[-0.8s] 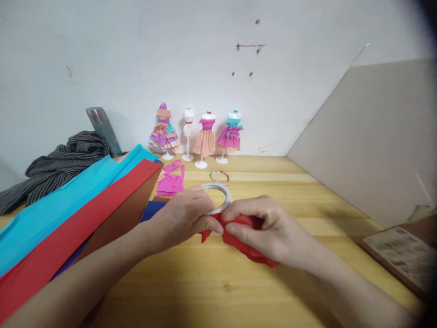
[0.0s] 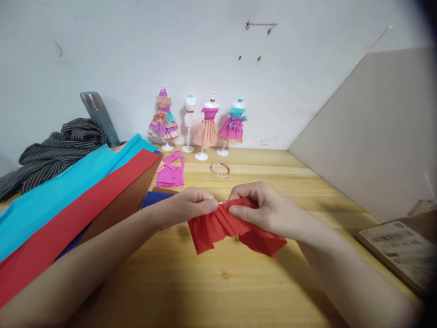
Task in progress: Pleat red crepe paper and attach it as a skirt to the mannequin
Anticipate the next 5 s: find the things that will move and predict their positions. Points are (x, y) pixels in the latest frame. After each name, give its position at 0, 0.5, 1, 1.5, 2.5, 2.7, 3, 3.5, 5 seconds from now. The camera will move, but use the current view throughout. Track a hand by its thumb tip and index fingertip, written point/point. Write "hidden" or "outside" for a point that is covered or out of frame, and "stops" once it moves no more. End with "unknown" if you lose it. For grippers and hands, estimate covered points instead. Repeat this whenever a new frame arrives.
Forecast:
red crepe paper strip: (229, 225) (233, 227) (237, 226) (245, 225) (237, 216) (230, 213) (228, 215) (236, 214) (231, 214)
white tape roll: (217, 202) (222, 203) (218, 200) (210, 194) (210, 189) (210, 189) (210, 189) (210, 187) (213, 190)
left hand: (226, 207)/(206, 216) (225, 213)/(207, 220) (234, 217)/(209, 232) (226, 214)/(205, 222) (214, 201)/(199, 213) (214, 202)/(200, 214) (216, 203)/(201, 217) (217, 203)/(200, 217) (221, 206)/(209, 217)
right hand: (228, 211)/(239, 217) (231, 214)/(243, 215) (229, 213)/(244, 213) (226, 211)/(244, 203) (227, 201)/(231, 210) (223, 204)/(226, 214) (225, 205)/(229, 219) (224, 202)/(234, 208) (233, 206)/(234, 217)

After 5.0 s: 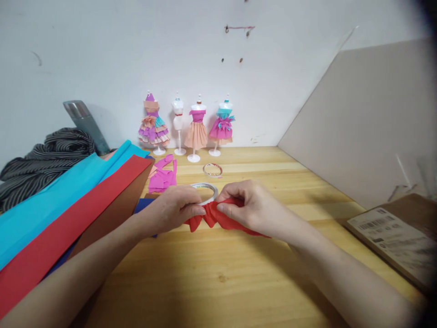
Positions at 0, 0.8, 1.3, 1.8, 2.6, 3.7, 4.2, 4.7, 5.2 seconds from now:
red crepe paper strip: (221, 217) (221, 215) (220, 215) (220, 211) (202, 214) (198, 225) (194, 219) (195, 240) (205, 233)
white tape roll: (203, 193) (204, 194) (204, 195) (202, 190) hidden (204, 231) (191, 200) (198, 216) (202, 209)
left hand: (211, 209)/(200, 222) (213, 210)/(190, 221) (213, 212)/(192, 224) (212, 208)/(193, 222) (203, 196)/(196, 214) (209, 199)/(202, 222) (185, 209)/(181, 217) (190, 231)/(185, 232) (196, 233)/(194, 226)
right hand: (223, 208)/(224, 219) (221, 202)/(229, 206) (222, 201)/(230, 207) (217, 198)/(230, 202) (223, 197)/(207, 193) (216, 212)/(203, 211) (226, 176)/(207, 181) (219, 208)/(211, 225) (220, 211)/(216, 223)

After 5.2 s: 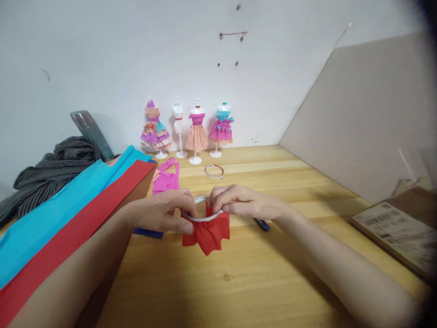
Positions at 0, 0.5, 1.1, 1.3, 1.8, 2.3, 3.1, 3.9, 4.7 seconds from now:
red crepe paper strip: (207, 231) (209, 227) (218, 201) (213, 203) (205, 214) (208, 210) (211, 223) stops
white tape roll: (203, 209) (205, 205) (197, 187) (195, 186) (193, 186) (190, 186) (186, 180) (195, 192) (196, 192)
left hand: (198, 232)/(197, 226) (211, 220)/(192, 228) (195, 207)/(186, 217) (190, 204)/(179, 213) (194, 203)/(182, 211) (192, 205)/(180, 209) (185, 197)/(179, 206) (198, 208)/(187, 214) (201, 209)/(189, 215)
right hand: (221, 210)/(218, 222) (213, 204)/(210, 212) (222, 178)/(208, 180) (215, 194)/(220, 194) (209, 206)/(216, 202) (211, 214)/(222, 213) (206, 213)/(218, 223) (209, 208)/(223, 219) (206, 215)/(205, 223)

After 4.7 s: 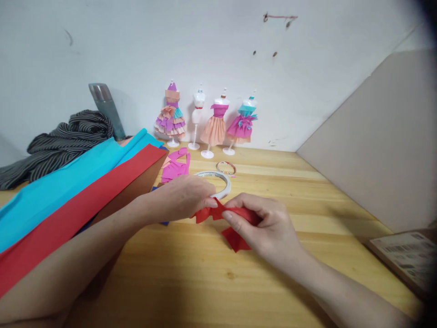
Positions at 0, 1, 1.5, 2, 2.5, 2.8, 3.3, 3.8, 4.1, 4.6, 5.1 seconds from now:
red crepe paper strip: (229, 217) (216, 210) (229, 212) (235, 225) (232, 223) (231, 223) (227, 218) (228, 219) (226, 218) (230, 211) (230, 218)
white tape roll: (212, 185) (222, 184) (223, 185) (220, 185) (220, 185) (219, 185) (218, 185) (219, 186) (218, 187) (211, 184) (209, 187)
left hand: (215, 203)/(202, 207) (220, 198)/(206, 206) (229, 200)/(206, 208) (234, 205)/(203, 210) (228, 206)/(205, 213) (225, 209)/(203, 211) (225, 210)/(203, 213) (223, 211)/(202, 213) (222, 211)/(202, 218) (214, 199)/(195, 209) (211, 203)/(191, 207)
right hand: (226, 210)/(222, 218) (229, 216)/(213, 205) (228, 209)/(221, 213) (224, 209)/(221, 215) (226, 202)/(229, 216) (226, 207)/(225, 220) (229, 207)/(234, 216) (227, 205)/(236, 216) (226, 205)/(236, 218) (234, 200)/(243, 208) (225, 209)/(227, 215)

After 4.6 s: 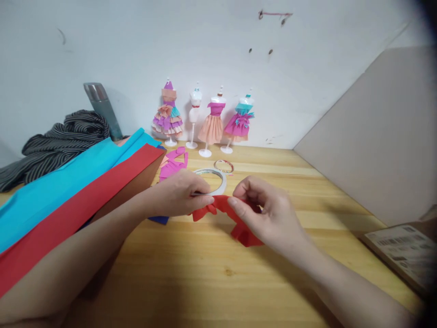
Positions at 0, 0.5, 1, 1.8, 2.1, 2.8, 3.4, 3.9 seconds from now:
red crepe paper strip: (227, 209) (226, 216) (229, 222) (229, 224) (229, 223) (232, 214) (232, 218) (228, 212)
left hand: (211, 198)/(192, 208) (208, 201)/(188, 206) (210, 202)/(191, 213) (212, 205)/(194, 216) (211, 205)/(195, 218) (209, 205)/(193, 216) (215, 205)/(197, 217) (213, 202)/(193, 207)
right hand: (230, 198)/(240, 206) (222, 207)/(224, 213) (218, 205)/(221, 214) (217, 204)/(228, 216) (218, 203)/(229, 219) (219, 203)/(231, 220) (217, 199)/(236, 216) (226, 188)/(233, 209)

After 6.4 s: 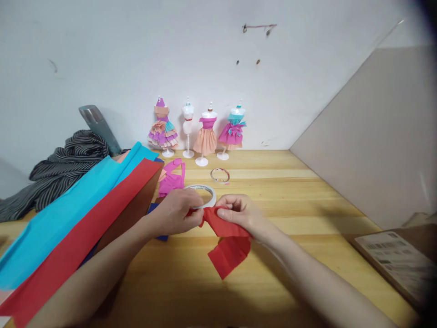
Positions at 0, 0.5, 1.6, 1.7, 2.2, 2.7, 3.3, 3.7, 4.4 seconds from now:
red crepe paper strip: (227, 233) (236, 210) (230, 207) (229, 207) (220, 200) (227, 204) (226, 202) (214, 202) (214, 209)
white tape roll: (200, 197) (216, 177) (214, 180) (215, 180) (217, 182) (217, 183) (221, 187) hidden hidden
left hand: (197, 210)/(189, 216) (216, 190)/(209, 197) (218, 192)/(210, 201) (219, 191)/(210, 201) (220, 191)/(209, 199) (220, 193)/(209, 201) (220, 193)/(211, 203) (213, 191)/(211, 196) (219, 198)/(213, 203)
right hand: (216, 211)/(217, 214) (230, 195)/(229, 203) (226, 197)/(223, 203) (227, 198)/(223, 205) (230, 200)/(222, 202) (228, 199)/(224, 207) (234, 199)/(235, 201) (230, 206)/(216, 182) (229, 203)/(219, 202)

